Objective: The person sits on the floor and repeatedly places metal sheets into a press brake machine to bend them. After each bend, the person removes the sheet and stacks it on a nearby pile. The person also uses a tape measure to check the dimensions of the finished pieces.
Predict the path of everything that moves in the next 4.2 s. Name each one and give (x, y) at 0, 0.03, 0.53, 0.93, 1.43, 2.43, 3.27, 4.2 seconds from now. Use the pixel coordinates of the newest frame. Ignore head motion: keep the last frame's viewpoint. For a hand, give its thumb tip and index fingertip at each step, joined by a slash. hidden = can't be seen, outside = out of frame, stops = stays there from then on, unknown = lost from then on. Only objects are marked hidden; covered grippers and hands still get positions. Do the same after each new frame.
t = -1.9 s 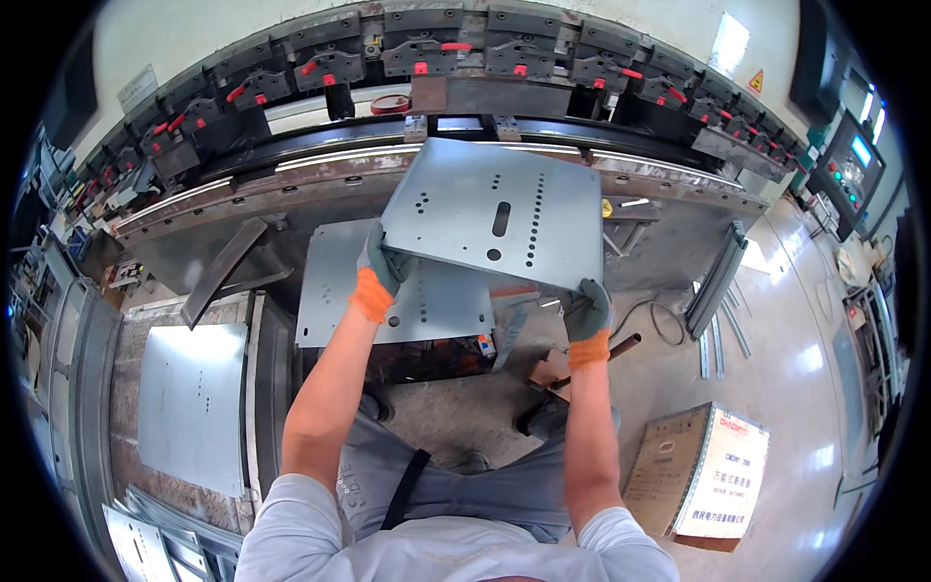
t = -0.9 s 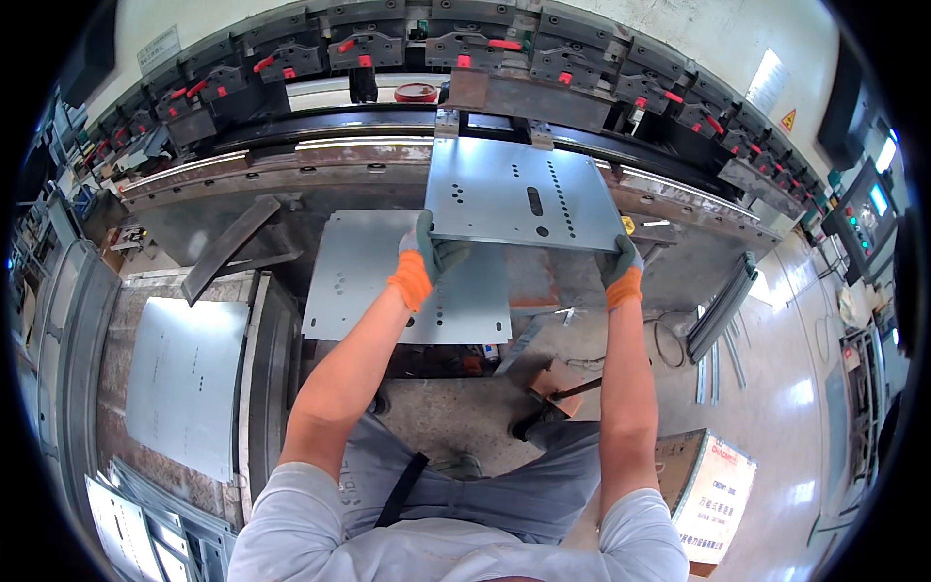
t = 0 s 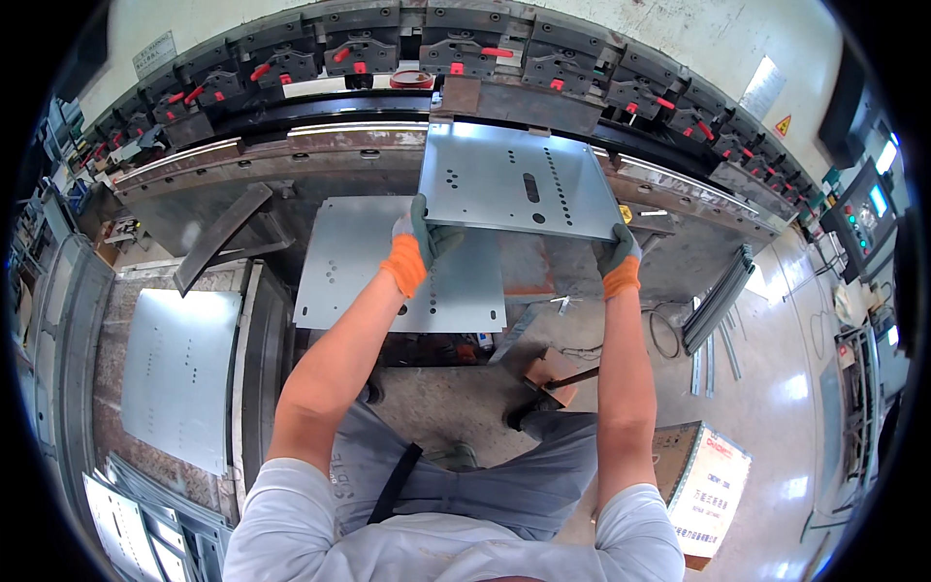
perforated metal sheet: (516, 179) (516, 179) (522, 177) (544, 115) (551, 112) (554, 118) (176, 306) (144, 543)
left hand: (421, 195)/(444, 203) (421, 195)/(444, 203) (420, 188)/(446, 199) (483, 154)/(473, 133) (511, 111)/(511, 75) (504, 105)/(506, 99) (224, 254)/(192, 221) (139, 526)/(130, 533)
right hand: (617, 226)/(614, 220) (617, 226)/(614, 220) (627, 213)/(618, 209) (637, 294)/(607, 281) (550, 389)/(546, 391) (531, 407)/(533, 403) (535, 397)/(530, 383) (521, 395)/(512, 384)

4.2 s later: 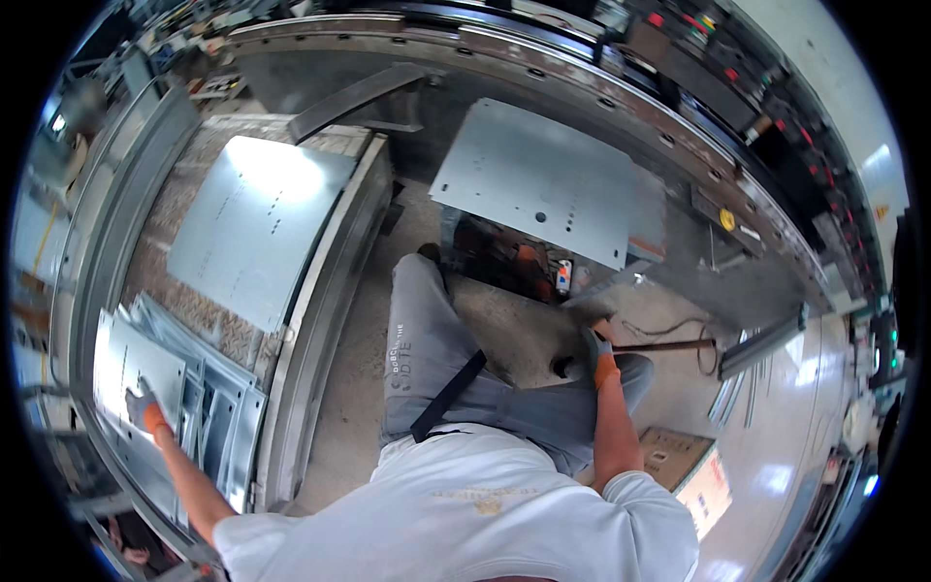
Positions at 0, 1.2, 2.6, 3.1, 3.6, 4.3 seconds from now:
perforated metal sheet: (538, 178) (586, 259) (639, 167) (638, 167) (638, 167) (657, 151)
left hand: (135, 380)/(121, 387) (542, 225)/(532, 201) (590, 155)/(586, 168) (592, 156)/(587, 170) (589, 155)/(586, 169) (605, 115)/(615, 139)
right hand: (576, 341)/(571, 329) (591, 324)/(589, 318) (691, 243)/(687, 235) (690, 242)/(686, 235) (690, 243)/(686, 236) (727, 247)/(706, 226)

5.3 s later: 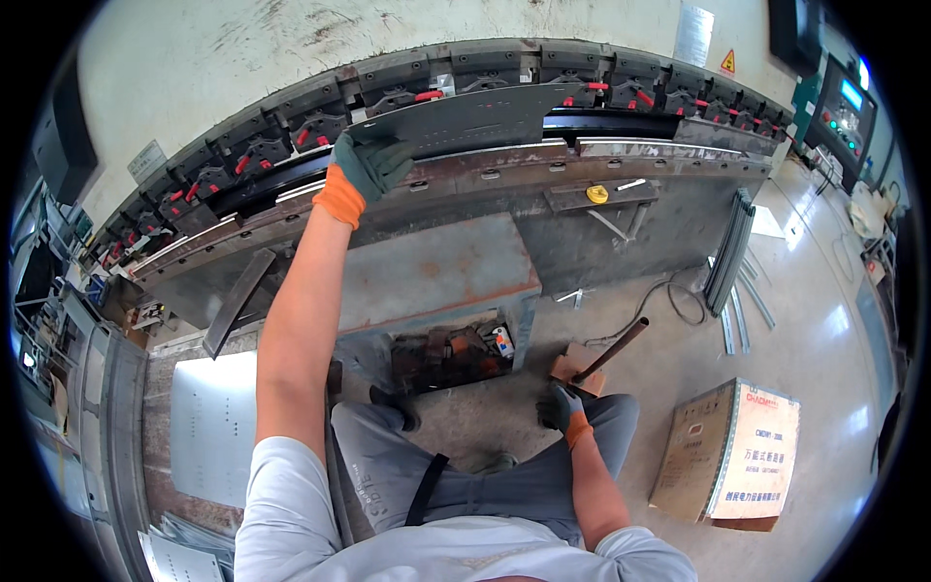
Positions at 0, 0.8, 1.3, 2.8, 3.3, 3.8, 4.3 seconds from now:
perforated metal sheet: (458, 119) (462, 122) (496, 195) (476, 193) stops
left hand: (355, 128)/(394, 134) (362, 132)/(395, 135) (430, 216)/(444, 216) (414, 225)/(421, 229) stops
right hand: (554, 386)/(547, 385) (555, 388)/(550, 388) (531, 377)/(530, 358) (580, 210)/(576, 200) (580, 210)/(576, 199) (581, 209)/(577, 199) (585, 199)/(578, 192)

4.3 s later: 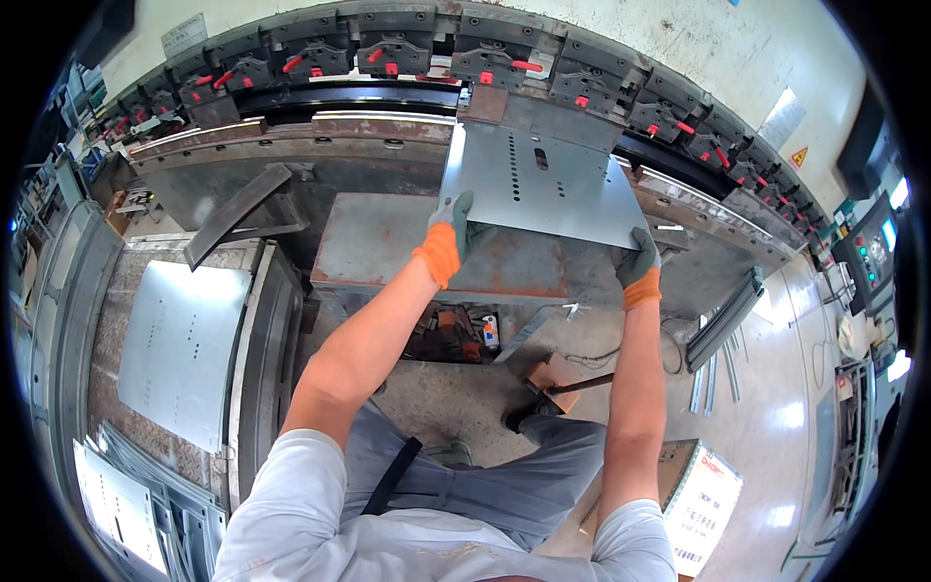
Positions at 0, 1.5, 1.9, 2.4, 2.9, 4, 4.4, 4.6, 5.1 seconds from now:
perforated metal sheet: (538, 182) (574, 115) (573, 117) (572, 163) (596, 246) (521, 199) stops
left hand: (470, 191)/(477, 197) (464, 66)/(487, 93) (459, 71)/(486, 91) (466, 132)/(484, 135) (561, 269)/(571, 286) (441, 227)/(452, 231) (443, 228)/(456, 231) stops
right hand: (639, 230)/(633, 220) (564, 396)/(555, 394) (562, 395)/(554, 394) (556, 396)/(551, 390) (599, 329)/(599, 322) (604, 264)/(595, 260) (608, 263)/(599, 261) stops

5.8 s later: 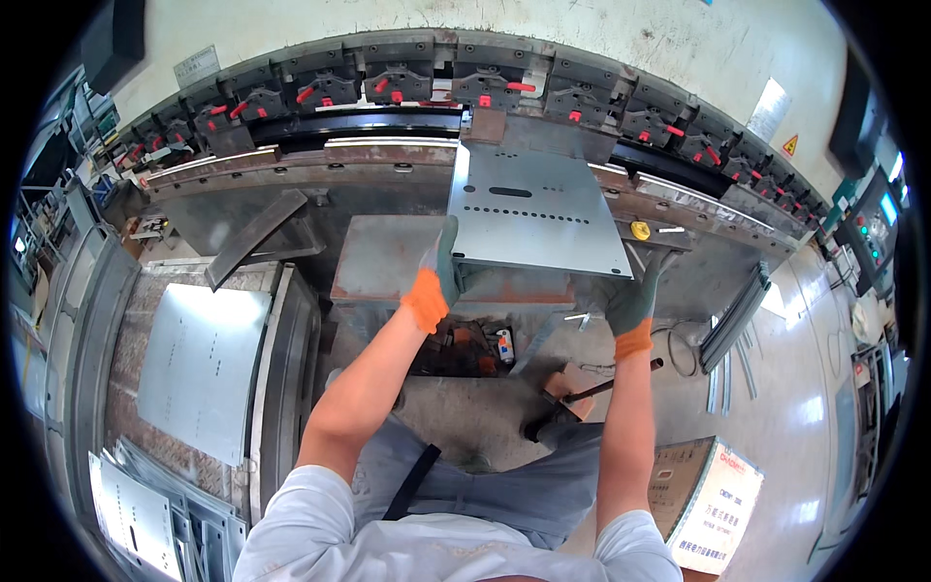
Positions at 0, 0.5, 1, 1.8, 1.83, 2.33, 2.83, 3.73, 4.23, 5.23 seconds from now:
perforated metal sheet: (532, 207) (565, 123) (557, 124) (559, 123) (558, 125) (567, 190) (590, 248) (536, 202) stops
left hand: (452, 215)/(475, 230) (459, 60)/(500, 95) (454, 83)/(491, 108) (456, 83)/(494, 105) (455, 83)/(494, 105) (479, 175)/(502, 176) (525, 231)/(549, 238) (442, 221)/(456, 229) stops
right hand: (654, 262)/(618, 253) (609, 407)/(583, 403) (579, 400)/(566, 402) (578, 400)/(569, 402) (577, 400)/(569, 401) (566, 399)/(563, 389) (608, 329)/(618, 317) (633, 235)/(631, 227) stops

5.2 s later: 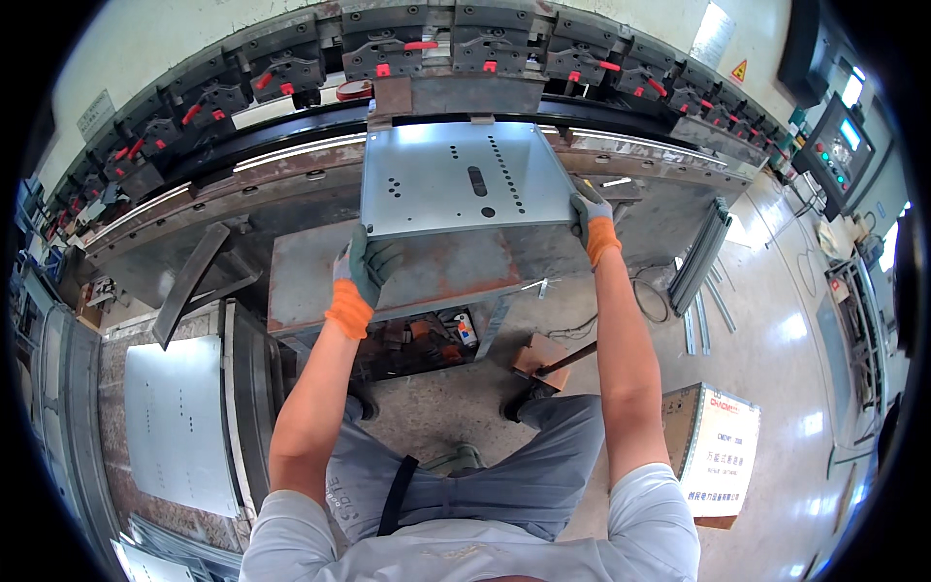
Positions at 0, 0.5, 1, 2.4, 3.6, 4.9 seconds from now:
perforated metal sheet: (463, 178) (459, 176) (460, 176) (479, 97) (492, 132) hidden
left hand: (359, 226)/(376, 229) (359, 224)/(378, 228) (359, 223)/(380, 227) (423, 94)/(427, 85) (429, 130)/(431, 120) (143, 567)/(146, 567)
right hand: (574, 195)/(572, 185) (572, 194)/(574, 182) (573, 193)/(574, 182) (530, 388)/(527, 390) (527, 402)/(522, 393) (517, 332)/(516, 324)

